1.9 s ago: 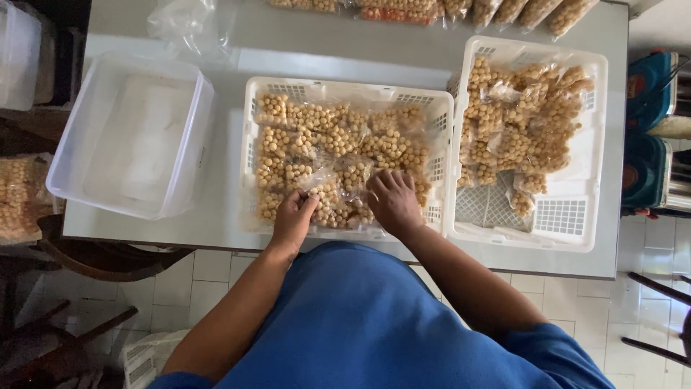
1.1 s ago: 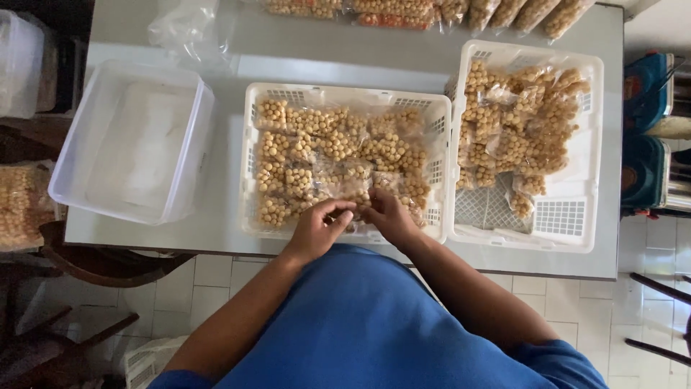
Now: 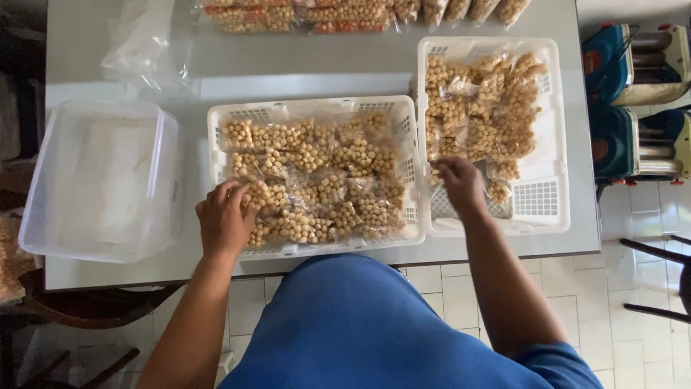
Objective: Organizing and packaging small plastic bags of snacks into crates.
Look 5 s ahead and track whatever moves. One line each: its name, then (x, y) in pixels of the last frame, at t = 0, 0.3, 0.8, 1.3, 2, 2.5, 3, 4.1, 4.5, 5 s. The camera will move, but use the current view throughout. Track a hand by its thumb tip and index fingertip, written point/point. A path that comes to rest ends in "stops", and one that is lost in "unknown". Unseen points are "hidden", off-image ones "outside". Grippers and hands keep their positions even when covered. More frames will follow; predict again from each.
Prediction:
small clear bag of round snacks: (449, 170) (449, 170) (449, 170) (448, 170) (460, 149) (330, 220) (319, 189) (271, 203) (274, 221) (298, 199)
left hand: (250, 207)/(249, 190) (262, 212)/(260, 197) (272, 220)/(272, 208) (269, 218)/(271, 214) (297, 218)/(301, 212) (317, 208)/(323, 203) (263, 216)/(264, 210) (248, 236)/(245, 223) (301, 251)/(297, 215) (301, 235)/(302, 216)
right hand: (440, 168)/(438, 160) (457, 174)/(475, 168) (452, 168)/(457, 170) (435, 176)/(438, 174) (466, 153)/(468, 153) (336, 224)/(339, 208) (344, 185)/(346, 174) (293, 192)/(290, 185) (306, 214)/(314, 203) (332, 188)/(335, 184)

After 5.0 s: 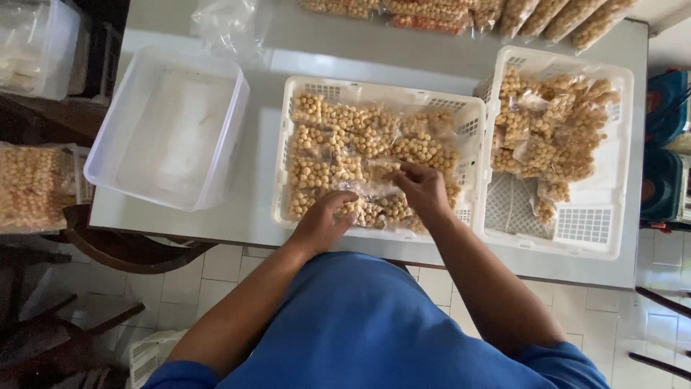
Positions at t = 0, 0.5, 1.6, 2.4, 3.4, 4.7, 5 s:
small clear bag of round snacks: (554, 190) (554, 190) (554, 190) (555, 190) (552, 198) (401, 174) (395, 177)
small clear bag of round snacks: hidden hidden hidden hidden (551, 202) (427, 198) (432, 189)
left hand: (353, 217)/(357, 199) (341, 218)/(346, 205) (373, 211)/(379, 175) (369, 213)/(376, 178) (372, 212)/(379, 179) (388, 189)/(384, 183) (381, 195)/(375, 177)
right hand: (393, 176)/(395, 173) (376, 191)/(370, 177) (533, 198)/(539, 207) (536, 185)/(543, 217) (549, 197)/(551, 207) (444, 196)/(441, 183) (436, 188)/(439, 185)

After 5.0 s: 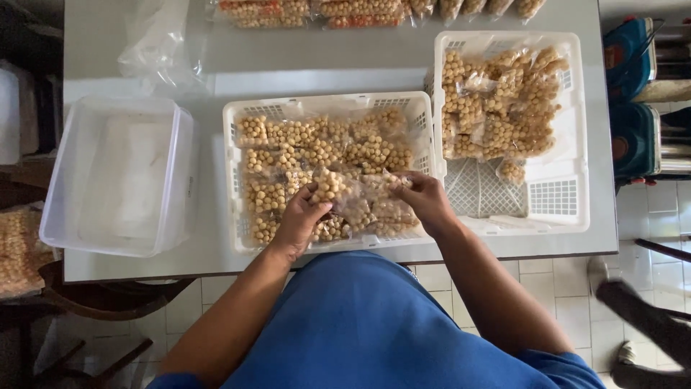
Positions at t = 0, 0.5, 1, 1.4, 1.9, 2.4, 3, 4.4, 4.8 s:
small clear bag of round snacks: (333, 188) (330, 192) (320, 200) (309, 195) (308, 191) (340, 187) (342, 143) (339, 127) (339, 127)
small clear bag of round snacks: (383, 189) (398, 162) (386, 186) (373, 137) (377, 156) stops
left hand: (332, 204)/(326, 186) (327, 210)/(322, 194) (322, 213)/(319, 198) (317, 211)/(312, 200) (314, 207)/(307, 198) (333, 212)/(331, 184) (338, 158)/(326, 147) (340, 195)/(350, 175) (342, 198)/(351, 179)
right hand: (387, 187)/(391, 183) (415, 162)/(414, 150) (395, 182)/(404, 172) (384, 152)/(387, 131) (358, 184)/(359, 174) (351, 198)/(352, 161) (418, 179)/(415, 163) (521, 126)/(514, 139) (521, 136)/(520, 145)

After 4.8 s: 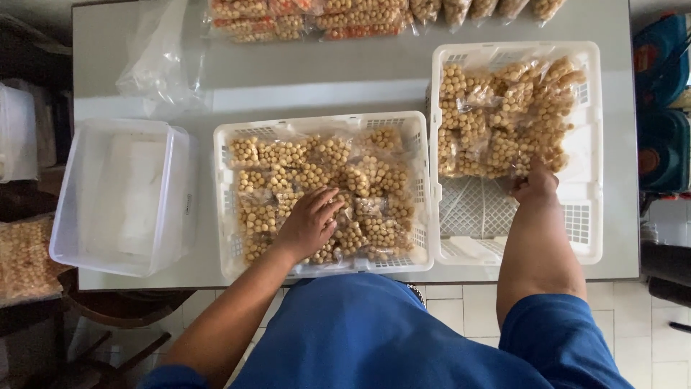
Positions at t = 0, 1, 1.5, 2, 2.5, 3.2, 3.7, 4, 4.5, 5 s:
small clear bag of round snacks: (544, 155) (380, 227) (357, 224) (348, 172) (353, 186) (368, 176) (380, 146) stops
small clear bag of round snacks: hidden (369, 232) (329, 227) (305, 225) (295, 219) (304, 226) (297, 224) (296, 224) (324, 226) (377, 202)
left hand: (334, 222)/(344, 203) (367, 237)/(366, 204) (330, 237)/(327, 219) (306, 231)/(303, 217) (301, 230)/(295, 214) (309, 227)/(306, 213) (307, 230)/(304, 214) (302, 234)/(299, 220) (319, 249)/(338, 234) (323, 242)/(330, 217)
right hand: (533, 153)/(533, 161) (391, 231)/(394, 210) (358, 225)/(363, 208) (355, 205)/(350, 181) (340, 211)/(336, 194) (375, 184)/(375, 179) (383, 152)/(381, 140) (378, 159)/(380, 145) (341, 233)/(338, 226) (386, 205)/(394, 198)

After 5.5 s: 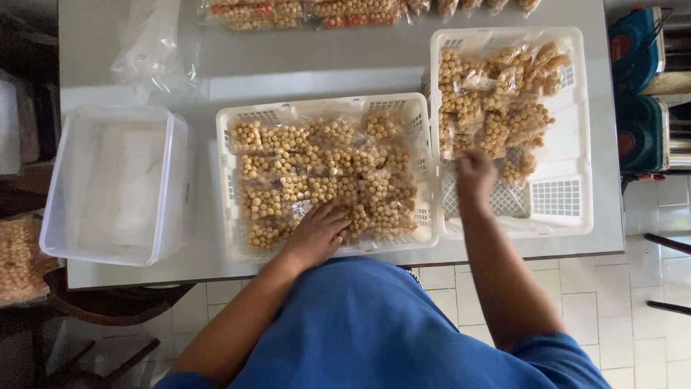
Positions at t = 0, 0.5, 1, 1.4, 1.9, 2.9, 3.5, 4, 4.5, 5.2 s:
small clear bag of round snacks: hidden hidden (471, 136) (471, 136) (485, 148) (368, 199) (328, 224) (326, 220) (327, 213) (360, 216)
small clear bag of round snacks: hidden hidden hidden hidden (477, 148) (355, 204) (313, 208) (314, 197) (314, 185) (306, 182)
small clear bag of round snacks: hidden hidden hidden hidden (471, 154) (335, 222) (300, 211) (296, 208) (295, 203) (279, 198)
left hand: (343, 239)/(350, 223) (341, 239)/(348, 225) (342, 238)/(348, 226) (343, 236)/(350, 225) (343, 236)/(351, 224) (343, 227)/(344, 212) (314, 223)/(314, 216) (321, 209)/(315, 203) (323, 207)/(313, 198) (308, 199)/(295, 193)
right hand: (458, 159)/(459, 155) (498, 137)/(492, 149) (496, 148)/(492, 159) (477, 138)/(474, 146) (488, 149)/(496, 156) (381, 201)/(378, 201) (324, 232)/(322, 204) (325, 217)/(328, 199) (329, 202)/(342, 178) (362, 213)/(360, 199)

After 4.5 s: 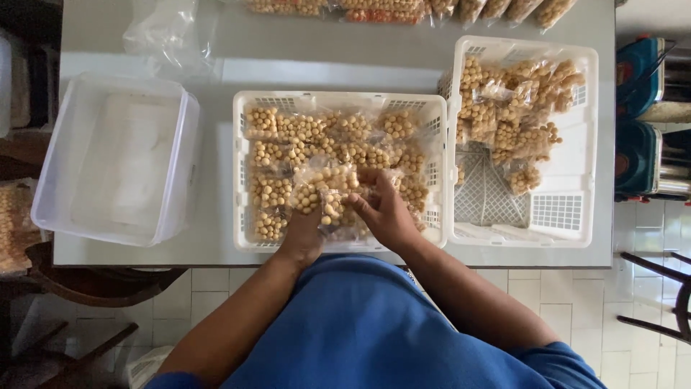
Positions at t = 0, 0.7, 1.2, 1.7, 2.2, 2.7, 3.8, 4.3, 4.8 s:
small clear bag of round snacks: (340, 207) (374, 213) (405, 203) (379, 189) (363, 175) (385, 188) stops
small clear bag of round snacks: (329, 178) (321, 174) (312, 175) (309, 179) (295, 185) (295, 177) (230, 178) (247, 178) (273, 185)
small clear bag of round snacks: (307, 194) (292, 188) (293, 187) (289, 190) (276, 197) (275, 187) (219, 188) (234, 186) (267, 198)
left hand: (336, 201)/(325, 191) (322, 192)/(308, 184) (324, 188)/(308, 183) (323, 195)/(309, 187) (306, 198)/(292, 188) (310, 194)/(290, 176) (237, 179)/(251, 190) (245, 181)/(256, 187) (282, 202)/(273, 181)
right hand: (347, 196)/(360, 173) (377, 210)/(375, 196) (430, 211)/(421, 204) (382, 205)/(383, 194) (354, 180)/(359, 169) (369, 227)/(371, 229) (312, 190)/(316, 190) (298, 226)/(299, 221) (284, 204)/(294, 190)

